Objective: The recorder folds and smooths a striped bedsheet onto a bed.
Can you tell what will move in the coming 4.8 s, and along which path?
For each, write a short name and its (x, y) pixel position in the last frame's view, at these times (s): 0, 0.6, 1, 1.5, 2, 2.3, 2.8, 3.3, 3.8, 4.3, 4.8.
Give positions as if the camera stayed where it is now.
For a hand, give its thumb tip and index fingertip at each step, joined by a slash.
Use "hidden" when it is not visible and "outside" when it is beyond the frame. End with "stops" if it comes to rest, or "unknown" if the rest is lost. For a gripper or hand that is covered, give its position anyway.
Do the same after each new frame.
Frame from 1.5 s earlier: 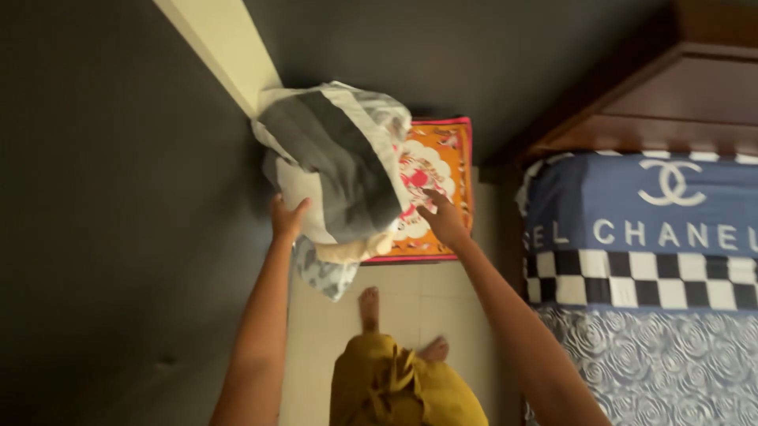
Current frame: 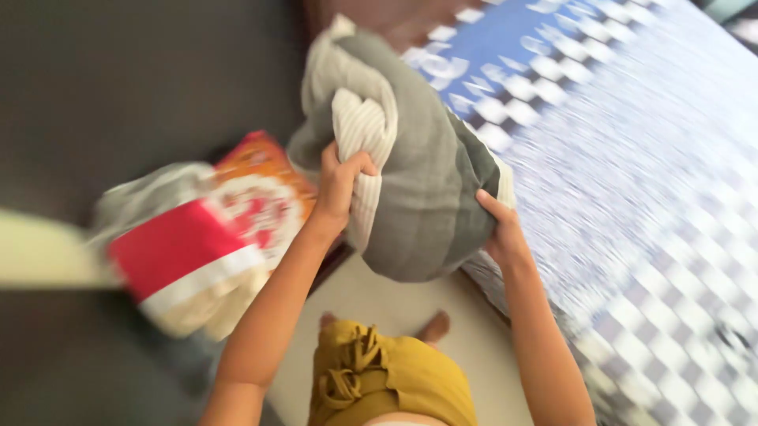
grey and white striped bedsheet: (403, 160) (682, 255) (574, 205) (547, 216) (554, 211) (548, 214) (547, 204) (547, 211) (529, 216) (531, 224) (522, 225)
left hand: (368, 163)/(369, 150) (669, 207)/(671, 197) (564, 217)/(556, 207) (511, 165)/(501, 151) (592, 167)/(606, 150) (592, 177)/(594, 165) (616, 238)/(623, 239) (633, 255)/(645, 252) (579, 272)/(594, 281) (581, 186)/(557, 173) (582, 179)/(572, 187)
right hand: (481, 193)/(471, 181) outside (656, 287)/(660, 284) (585, 279)/(583, 277) (624, 260)/(623, 258) (626, 277)/(624, 275) (631, 219)/(641, 234) (642, 276)/(642, 277) (625, 250)/(631, 253) (628, 237)/(647, 241) (607, 239)/(613, 228)

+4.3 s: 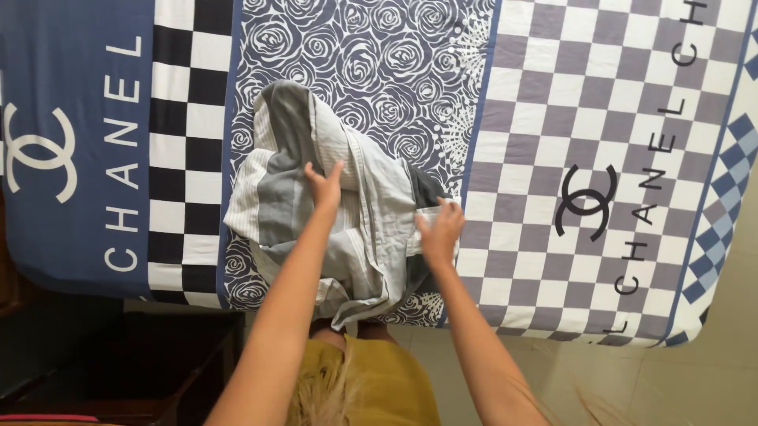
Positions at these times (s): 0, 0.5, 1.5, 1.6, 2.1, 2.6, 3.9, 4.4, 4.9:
grey and white striped bedsheet: (343, 211) (335, 216) (427, 31) (424, 49) (385, 190) (416, 203) (409, 216) (410, 231) (390, 212)
left hand: (343, 162)/(310, 159) (325, 178)/(330, 182) (4, 92)/(56, 55) (52, 139)/(97, 119) (275, 245)/(264, 237) (337, 251)/(349, 247) (276, 239)/(294, 238) (232, 245)/(291, 229) (238, 208)/(245, 202)
right hand: (417, 215)/(440, 199) (408, 208)/(412, 179) outside outside (482, 259)/(478, 247) (321, 237)/(334, 221) (481, 311)/(491, 312) (336, 257)/(330, 247) (569, 145)/(548, 147)

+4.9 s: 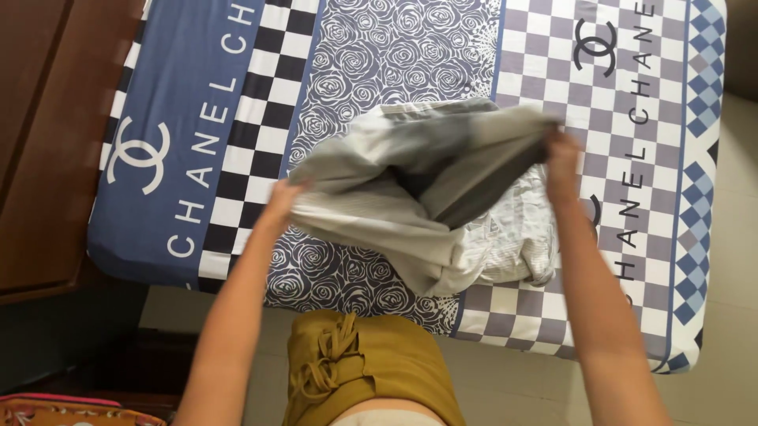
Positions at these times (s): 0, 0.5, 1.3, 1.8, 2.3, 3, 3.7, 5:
grey and white striped bedsheet: (426, 189) (451, 180) (502, 57) (485, 136) (436, 153) (424, 187) outside (443, 148)
left hand: (309, 183)/(312, 183) (263, 107)/(273, 106) outside outside (240, 75)/(244, 77) (294, 202)/(299, 178) outside (276, 223)/(285, 211)
right hand: (556, 138)/(542, 143) (615, 154)/(595, 159) outside (749, 119)/(747, 123) (622, 236)/(653, 185) (562, 171)/(553, 172) outside (605, 260)/(621, 260)

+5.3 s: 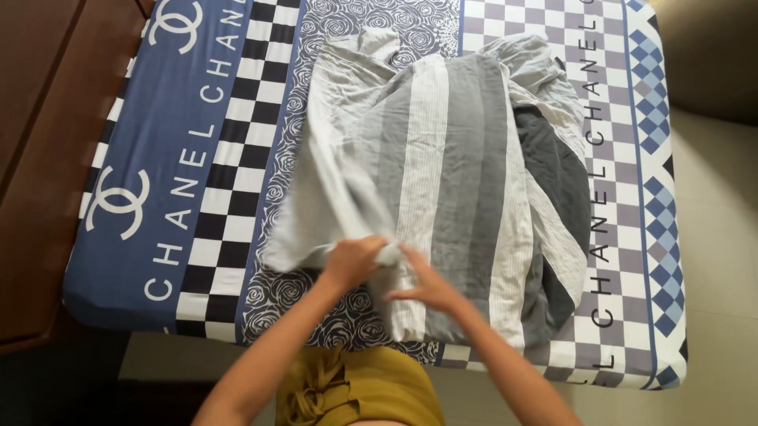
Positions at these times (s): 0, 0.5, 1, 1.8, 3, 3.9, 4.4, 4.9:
grey and white striped bedsheet: (438, 189) (451, 177) (417, 175) (420, 184) (436, 208) (548, 255) (545, 237) (656, 270)
left hand: (387, 256)/(383, 246) (314, 209)/(321, 194) (211, 143)/(209, 139) (211, 278)/(216, 264) (421, 327)/(417, 315) (584, 320)/(576, 296) (623, 347)/(621, 331) (645, 316)/(645, 300)
right hand: (386, 292)/(392, 250) (431, 243)/(429, 231) (413, 273)/(417, 257) (491, 283)/(498, 268) (563, 303)/(548, 308) outside (751, 263)/(748, 255) outside

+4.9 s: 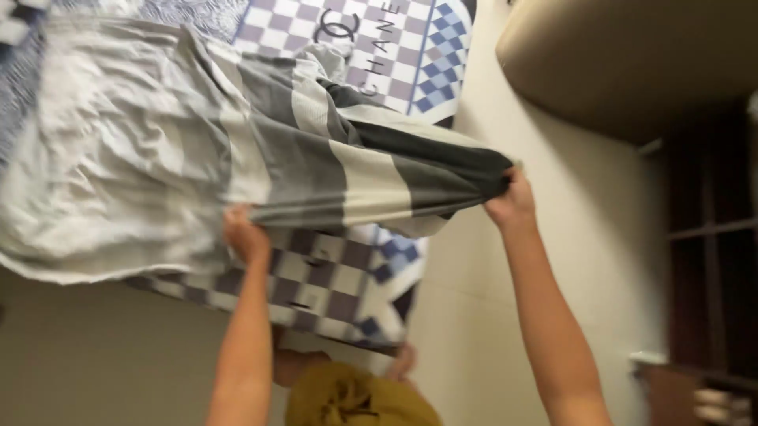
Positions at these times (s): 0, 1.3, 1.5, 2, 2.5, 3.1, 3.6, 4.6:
grey and white striped bedsheet: (237, 160) (326, 107) (331, 120) (341, 144) (357, 154) (231, 57) (243, 105) (243, 105)
left hand: (247, 219)/(248, 201) (342, 130)/(308, 142) (375, 181)/(357, 184) (434, 155)/(410, 169) (351, 173)/(337, 180) (105, 50)/(69, 59) (333, 125)/(327, 127) outside
right hand: (510, 159)/(494, 154) outside outside outside outside outside (384, 12)/(380, 22) outside

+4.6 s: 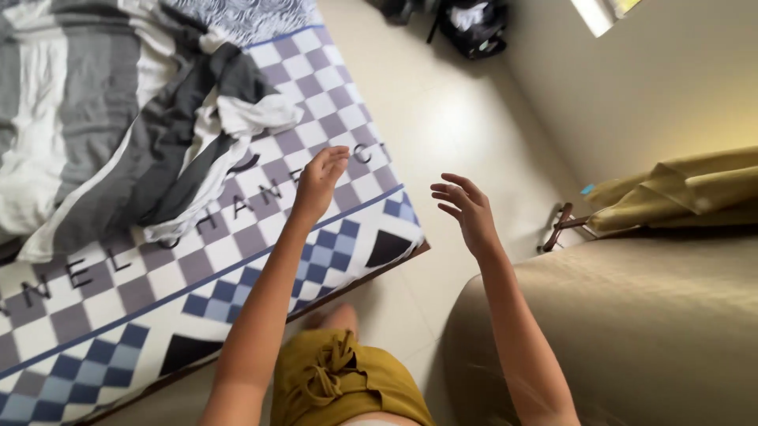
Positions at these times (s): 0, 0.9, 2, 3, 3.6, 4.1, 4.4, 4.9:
grey and white striped bedsheet: (112, 130) (112, 130) (112, 130) (112, 130) (112, 130) (193, 124) (185, 100) (182, 57)
left hand: (345, 160)/(347, 154) (498, 39)/(490, 36) outside outside (269, 114)/(283, 148) (280, 83)/(287, 95) (318, 11)/(315, 23) outside
right hand: (451, 188)/(443, 177) (553, 53)/(538, 55) outside outside outside outside outside/(271, 13) outside

